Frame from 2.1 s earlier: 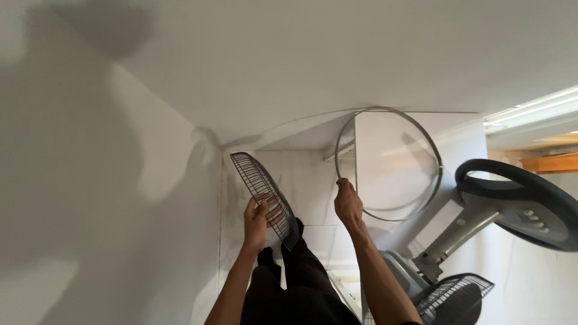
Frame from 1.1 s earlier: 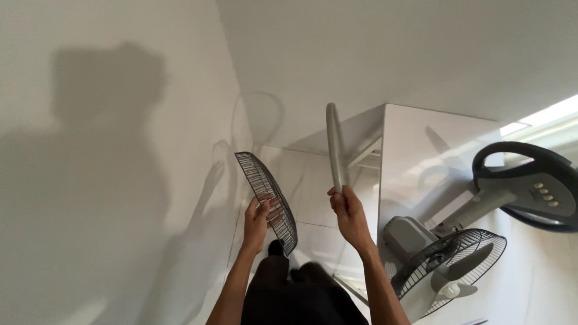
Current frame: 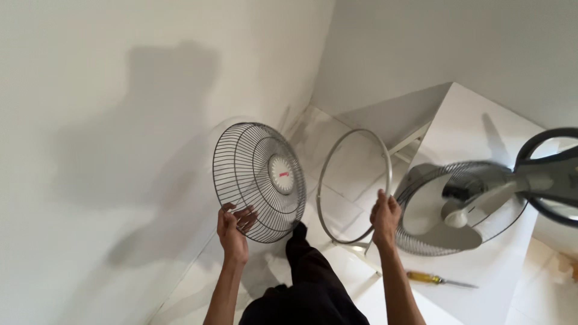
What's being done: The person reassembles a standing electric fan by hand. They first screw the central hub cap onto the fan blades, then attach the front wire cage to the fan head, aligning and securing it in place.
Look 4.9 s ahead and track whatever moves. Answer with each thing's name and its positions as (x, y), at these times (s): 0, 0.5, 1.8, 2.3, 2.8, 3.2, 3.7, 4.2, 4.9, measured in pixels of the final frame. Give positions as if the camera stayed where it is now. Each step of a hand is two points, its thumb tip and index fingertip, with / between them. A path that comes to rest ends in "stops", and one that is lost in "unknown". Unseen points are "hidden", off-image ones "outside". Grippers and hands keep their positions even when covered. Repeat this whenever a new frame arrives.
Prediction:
front wire fan cage with logo: (261, 181) (257, 208) (318, 272) (326, 290) outside outside (339, 297) outside (425, 321)
gray cage rim ring: (355, 186) (341, 220) (384, 285) (390, 288) (381, 308) (387, 309) (401, 321) outside (429, 324)
left hand: (227, 210)/(235, 205) (201, 262)/(204, 257) outside (252, 313)/(269, 302) (262, 295)/(267, 308) (233, 292)/(236, 309) (240, 292)/(243, 314) (283, 301)/(294, 319) (315, 291)/(317, 279)
right hand: (381, 191)/(379, 201) (404, 236)/(391, 249) (412, 284)/(402, 294) (422, 305)/(413, 316) outside outside outside outside outside

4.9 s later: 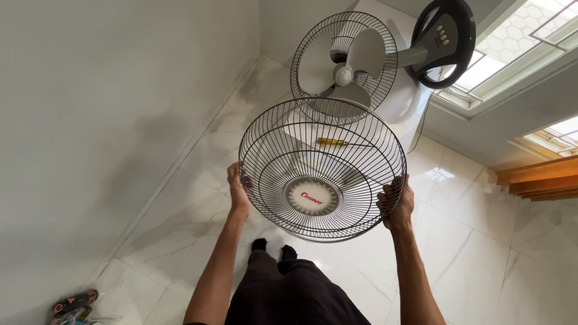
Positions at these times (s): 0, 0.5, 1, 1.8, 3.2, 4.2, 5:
front wire fan cage with logo: (322, 172) (325, 168) (323, 158) (332, 139) (333, 159) (303, 190) (305, 199)
gray cage rim ring: (324, 174) (328, 164) (321, 155) (328, 144) (352, 159) (310, 164) (305, 165)
left hand: (235, 163)/(242, 163) (246, 157)/(265, 164) (245, 138)/(249, 147) (248, 138)/(255, 146) (245, 149)/(248, 169) (234, 157)/(240, 175) (245, 157)/(251, 161)
right hand: (409, 177)/(397, 191) (411, 170)/(399, 182) (401, 172)/(388, 179) (408, 173)/(391, 182) (426, 154)/(413, 173) (339, 132)/(341, 124) (334, 155)/(339, 154)

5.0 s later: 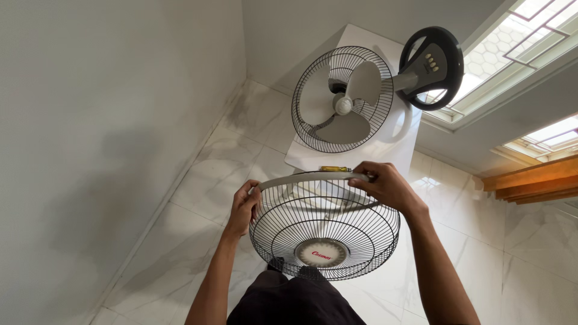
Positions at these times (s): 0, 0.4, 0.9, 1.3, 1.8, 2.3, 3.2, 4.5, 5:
front wire fan cage with logo: (324, 227) (319, 226) (313, 217) (315, 210) (329, 204) (329, 209) (312, 192) (332, 185) (330, 187)
gray cage rim ring: (321, 192) (317, 187) (315, 191) (317, 194) (331, 194) (329, 201) (311, 185) (331, 184) (328, 186)
left hand: (259, 188)/(264, 191) (239, 182)/(247, 185) (234, 180)/(243, 179) (237, 178)/(244, 173) (246, 182)/(264, 182) (243, 186)/(251, 204) (225, 184)/(233, 201) (255, 196)/(263, 197) (253, 197)/(259, 198)
right hand: (351, 182)/(354, 180) (395, 189)/(388, 197) (388, 187)/(382, 188) (389, 180)/(385, 193) (412, 181)/(402, 193) (405, 187)/(396, 196) (396, 200)/(381, 208) (412, 192)/(399, 203) (406, 195)/(398, 211)

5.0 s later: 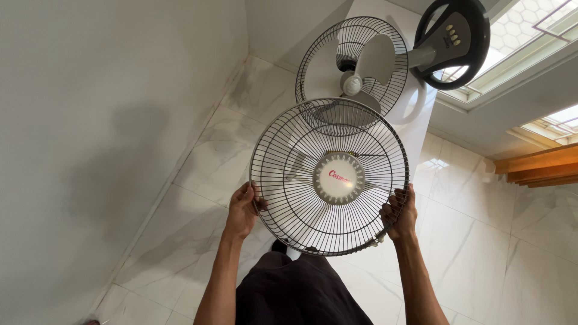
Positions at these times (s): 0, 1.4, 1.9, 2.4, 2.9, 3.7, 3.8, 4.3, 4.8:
front wire fan cage with logo: (331, 177) (337, 198) (333, 201) (331, 209) (330, 214) (331, 212) (334, 204) (338, 181) (344, 165)
gray cage rim ring: (330, 176) (335, 193) (331, 197) (329, 205) (328, 209) (328, 207) (331, 200) (336, 180) (343, 165)
left hand: (251, 186)/(257, 188) (261, 161)/(263, 176) (260, 175)/(259, 184) (270, 163)/(269, 173) (270, 170)/(269, 182) (265, 165)/(266, 180) (257, 169)/(265, 181) (261, 189)/(268, 192) (267, 188)/(276, 199)
right hand: (412, 186)/(402, 202) (417, 195)/(405, 209) (412, 192)/(397, 200) (411, 192)/(396, 200) (408, 191)/(394, 201) (410, 191)/(395, 198) (414, 190)/(399, 198) (416, 182)/(407, 197) (423, 176)/(413, 192)

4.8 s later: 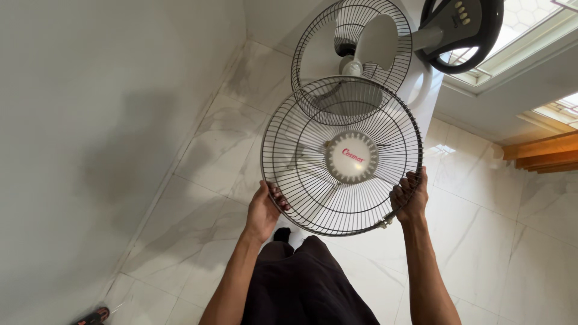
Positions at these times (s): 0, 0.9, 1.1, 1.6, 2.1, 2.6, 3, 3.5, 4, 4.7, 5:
front wire fan cage with logo: (343, 156) (341, 149) (334, 149) (316, 142) (301, 133) (300, 135) (313, 145) (313, 172) (314, 170) (322, 162) (341, 157)
gray cage rim ring: (341, 156) (339, 147) (333, 145) (316, 134) (301, 121) (301, 125) (314, 138) (313, 167) (314, 163) (323, 155) (342, 149)
left hand: (262, 180)/(272, 191) (250, 178)/(264, 188) (242, 177)/(259, 193) (220, 176)/(238, 191) (211, 174)/(224, 185) (211, 177)/(229, 191) (220, 178)/(240, 188) (225, 170)/(230, 185) (223, 170)/(228, 185) (235, 167)/(248, 177) (253, 164)/(263, 173)
right hand: (426, 167)/(414, 184) (427, 166)/(413, 184) (425, 165)/(409, 180) (414, 170)/(397, 175) (381, 185)/(369, 196) (392, 181)/(372, 193) (400, 184)/(379, 193) (404, 183)/(392, 201) (411, 180)/(392, 194) (422, 153)/(407, 173) (441, 144)/(421, 161)

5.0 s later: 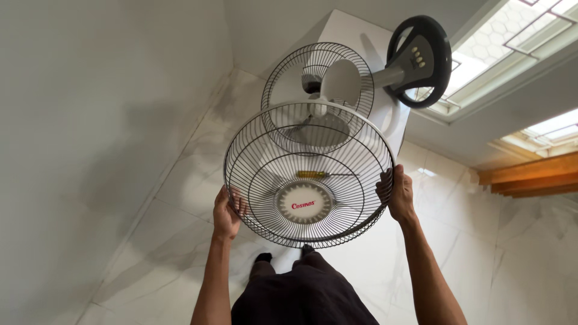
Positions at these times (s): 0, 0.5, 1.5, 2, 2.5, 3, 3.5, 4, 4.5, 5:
front wire fan cage with logo: (309, 179) (336, 173) (327, 160) (328, 158) (321, 157) (313, 155) (310, 146) (312, 131) (324, 135) (348, 143)
gray cage rim ring: (310, 172) (336, 166) (329, 153) (329, 151) (323, 151) (314, 149) (310, 140) (312, 125) (324, 128) (348, 138)
left hand: (224, 187)/(234, 196) (250, 183)/(257, 197) (250, 183)/(257, 195) (246, 184)/(256, 196) (246, 184)/(255, 195) (238, 182)/(247, 193) (229, 172)/(241, 182) (237, 158)/(246, 169) (248, 162)/(259, 171) (261, 147)/(274, 147)
right hand: (402, 166)/(385, 182) (424, 154)/(414, 171) (430, 156)/(406, 148) (421, 148)/(403, 142) (427, 141)/(396, 137) (418, 138)/(389, 137) (405, 138)/(380, 140) (386, 157)/(367, 158) (393, 167)/(378, 173) (422, 158)/(405, 163)

